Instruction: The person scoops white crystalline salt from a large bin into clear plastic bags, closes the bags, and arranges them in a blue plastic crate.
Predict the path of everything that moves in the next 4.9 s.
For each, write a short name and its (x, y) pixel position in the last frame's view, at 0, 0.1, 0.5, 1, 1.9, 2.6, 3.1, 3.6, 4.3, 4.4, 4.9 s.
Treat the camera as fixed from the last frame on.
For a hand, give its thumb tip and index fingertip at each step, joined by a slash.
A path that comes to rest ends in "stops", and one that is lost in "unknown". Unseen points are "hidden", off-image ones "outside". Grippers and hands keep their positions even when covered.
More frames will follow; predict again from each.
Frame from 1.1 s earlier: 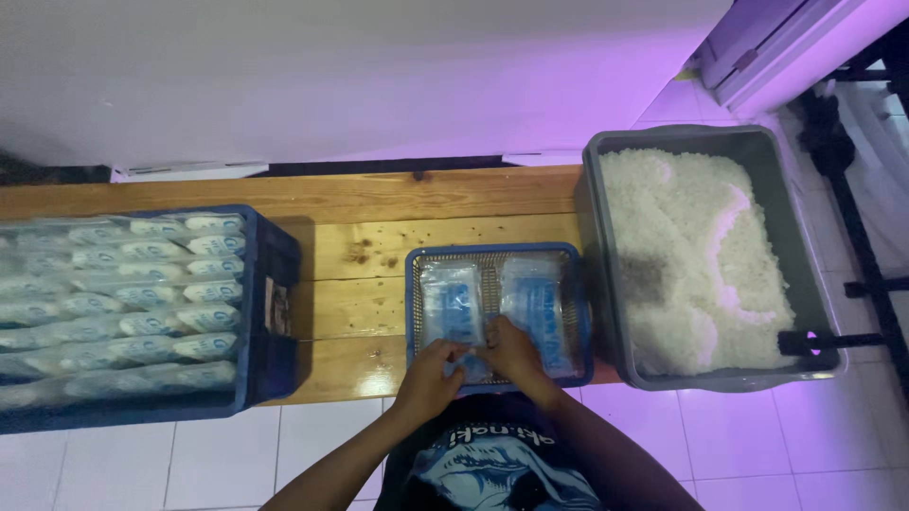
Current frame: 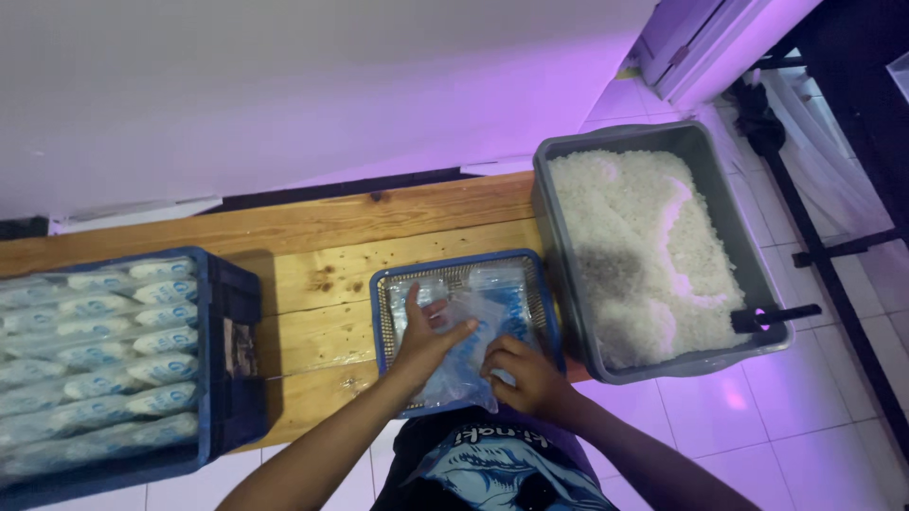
clear plastic bag with blue print: (463, 349) (499, 340) (666, 336) (799, 319) (779, 320) (702, 313) (692, 314) (716, 305) (723, 292) (724, 290) (709, 293)
black scoop: (768, 318) (768, 318) (768, 318) (768, 318) (768, 318) (749, 316) (753, 289) (744, 280) (757, 274) (756, 263) (711, 274)
left hand: (478, 321)/(416, 290) (514, 340)/(471, 279) (680, 319)/(670, 279) (814, 312)/(797, 264) (771, 341)/(770, 263) (731, 325)/(691, 267) (722, 326)/(679, 272) (740, 322)/(704, 268) (739, 312)/(710, 254) (737, 309)/(708, 256) (749, 332)/(678, 261)
right hand: (487, 377)/(484, 377) (521, 383)/(509, 369) (692, 322)/(672, 319) (810, 311)/(791, 306) (787, 330)/(782, 290) (780, 316)/(780, 307) (793, 294)/(787, 285) (782, 282)/(773, 270) (822, 285)/(806, 266) (816, 270)/(806, 248) (737, 278)/(731, 267)

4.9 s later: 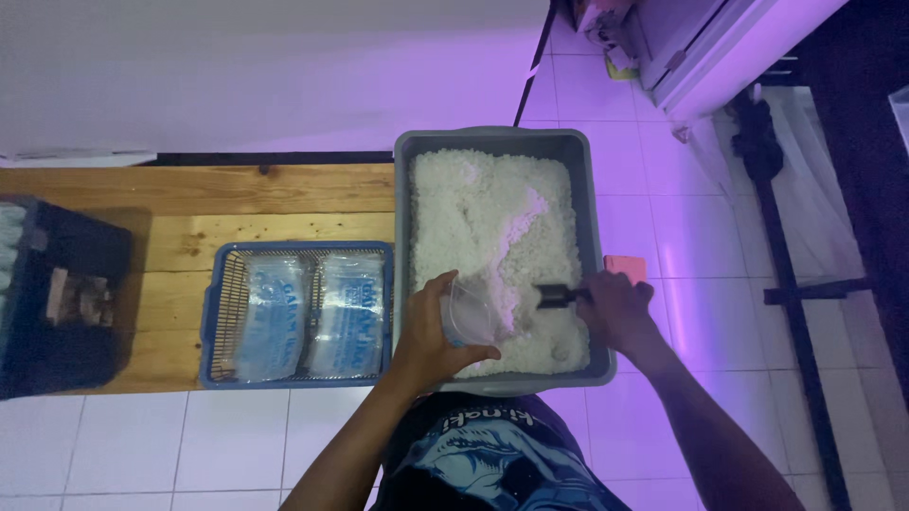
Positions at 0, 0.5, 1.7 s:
clear plastic bag with blue print: (470, 312) (487, 305) (487, 300)
black scoop: (570, 295) (580, 282) (562, 278)
left hand: (497, 359)/(450, 274) (508, 340)/(475, 272) (513, 334)/(472, 261)
right hand: (580, 304)/(584, 291) (603, 289)/(600, 277) (569, 284)/(573, 273)

